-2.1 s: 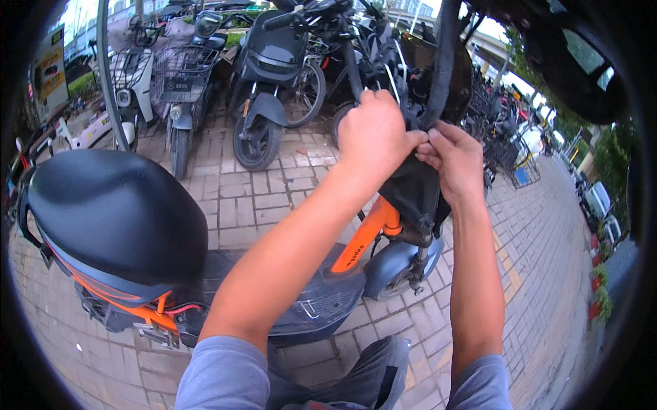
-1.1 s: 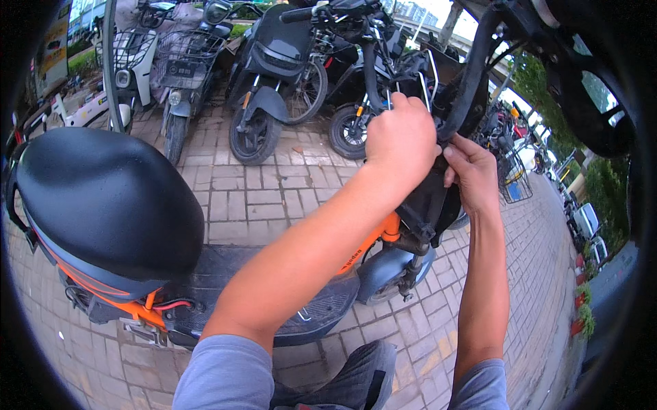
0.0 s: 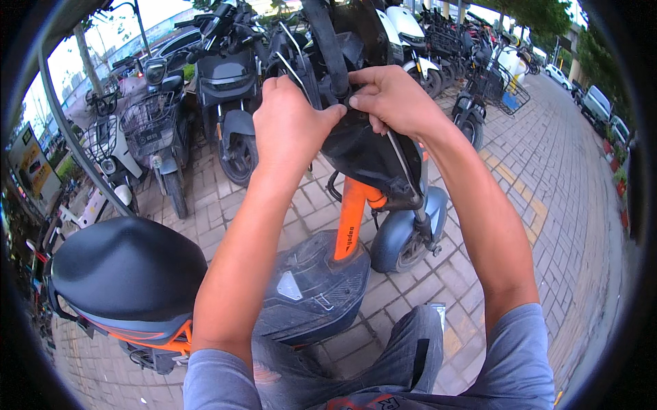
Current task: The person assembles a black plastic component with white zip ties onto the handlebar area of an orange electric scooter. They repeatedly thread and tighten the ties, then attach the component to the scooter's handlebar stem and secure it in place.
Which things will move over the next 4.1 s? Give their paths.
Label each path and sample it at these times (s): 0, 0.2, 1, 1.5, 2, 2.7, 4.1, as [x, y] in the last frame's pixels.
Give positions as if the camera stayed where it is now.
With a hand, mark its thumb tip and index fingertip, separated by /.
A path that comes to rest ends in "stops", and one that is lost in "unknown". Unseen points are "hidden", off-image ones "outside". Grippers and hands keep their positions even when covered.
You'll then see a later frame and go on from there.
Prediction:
black plastic holder with clamp: [298, 72] [298, 71] [296, 75] [295, 74] [295, 73] [297, 69] [308, 102]
left hand: [334, 111]/[297, 93] [333, 111]/[300, 95] [337, 113]/[288, 96] [331, 116]/[284, 93] [334, 116]/[285, 95] [314, 90]/[307, 93] [309, 72]/[310, 77]
right hand: [356, 101]/[347, 85] [356, 101]/[347, 85] [353, 101]/[345, 86] [353, 102]/[344, 84] [359, 98]/[347, 82] [328, 100]/[348, 93] [325, 94]/[327, 86]

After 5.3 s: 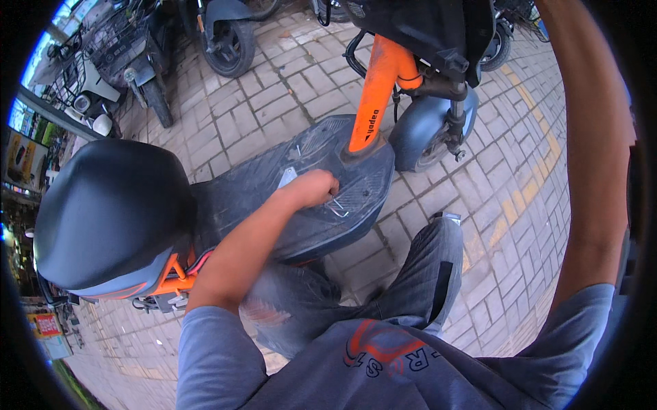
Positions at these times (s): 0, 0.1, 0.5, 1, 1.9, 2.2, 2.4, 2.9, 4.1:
small metal nut: hidden hidden [336, 196] outside outside outside outside outside outside
left hand: [327, 195]/[332, 194] [328, 198]/[332, 195] [333, 196]/[334, 190] outside outside outside outside outside outside

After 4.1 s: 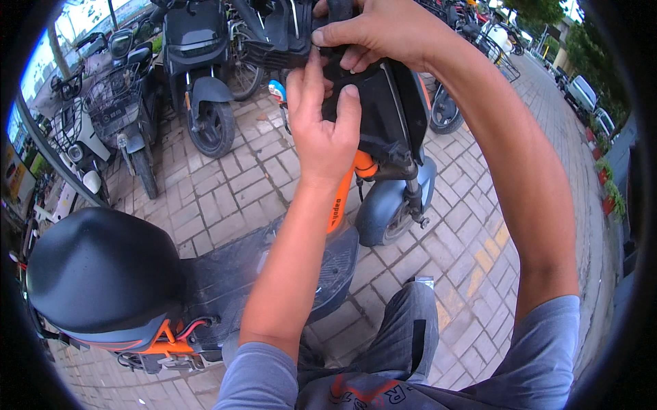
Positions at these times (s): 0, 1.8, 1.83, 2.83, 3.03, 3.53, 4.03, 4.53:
black plastic holder with clamp: [281, 39] [279, 31] [279, 31] hidden hidden [274, 24] [273, 37] [273, 36]
long silver bolt: [309, 287] [309, 287] [309, 287] [309, 287] [309, 287] [333, 231] [393, 70] [367, 49]
left hand: [349, 87]/[318, 48] [347, 57]/[313, 44] [347, 57]/[314, 45] [344, 49]/[318, 38] [333, 41]/[307, 32] [343, 50]/[310, 37] [335, 58]/[306, 47] [336, 58]/[309, 47]
right hand: [322, 34]/[328, 31] [361, 33]/[340, 35] [362, 33]/[340, 36] [390, 38]/[381, 47] [350, 235]/[350, 233] [305, 278]/[304, 279] [400, 85]/[395, 75] [382, 58]/[380, 55]

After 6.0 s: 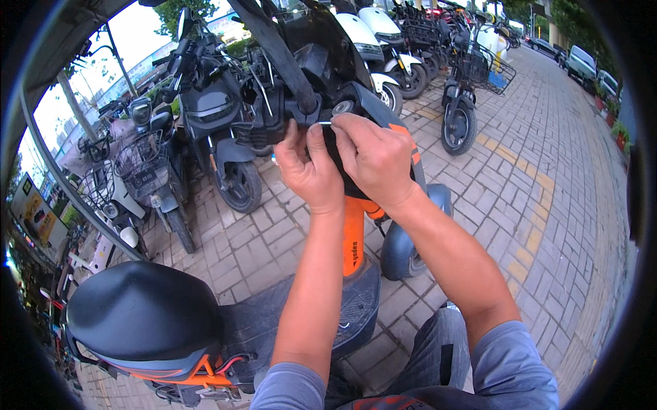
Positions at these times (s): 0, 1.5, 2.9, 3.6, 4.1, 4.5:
left hand: [315, 130]/[297, 124] [305, 134]/[293, 125] stops
right hand: [343, 130]/[340, 123] [332, 133]/[332, 129] [324, 129]/[327, 119] [324, 133]/[329, 127] stops

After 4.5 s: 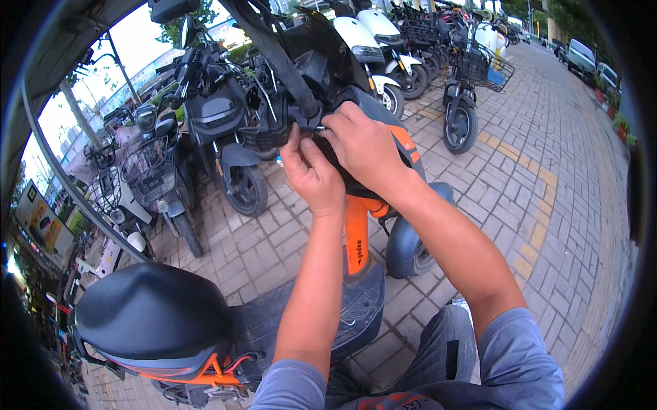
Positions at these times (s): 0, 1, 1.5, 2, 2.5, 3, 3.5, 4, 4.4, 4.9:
left hand: [306, 141]/[296, 128] [304, 141]/[295, 129] [294, 147]/[286, 132] [298, 145]/[288, 130] [302, 145]/[288, 130] [304, 148]/[286, 131] [305, 148]/[288, 130] [314, 145]/[299, 126] stops

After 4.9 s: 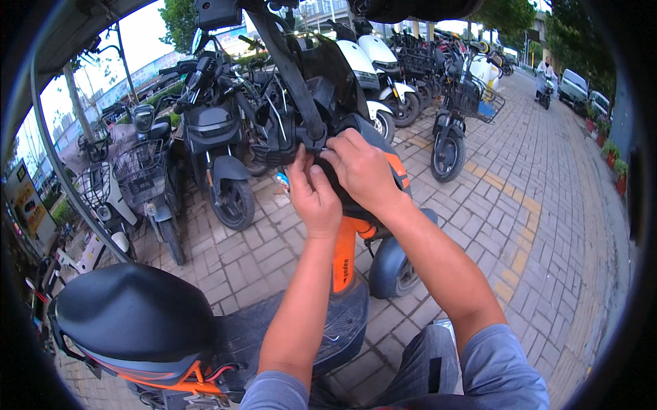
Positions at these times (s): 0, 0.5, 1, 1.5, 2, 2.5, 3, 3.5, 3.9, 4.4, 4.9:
black plastic holder with clamp: [276, 139] [276, 139] [273, 145] [266, 144] [265, 145] [265, 144] [267, 142] [264, 146] [267, 145] [276, 139] [274, 141]
left hand: [315, 167]/[304, 146] [314, 168]/[303, 147] [309, 169]/[298, 151] [306, 169]/[294, 150] [305, 170]/[293, 150] [304, 169]/[293, 150] [305, 170]/[295, 150] [301, 170]/[290, 151] [303, 170]/[291, 150] [316, 168]/[303, 147] [316, 170]/[303, 147]
right hand: [329, 153]/[332, 148] [331, 154]/[332, 146] [328, 155]/[332, 150] [326, 156]/[331, 151] [323, 160]/[329, 153] [324, 158]/[330, 152] [323, 158]/[327, 152] [321, 160]/[326, 156] [321, 160]/[327, 155] [333, 154]/[335, 148] [323, 148]/[326, 129]

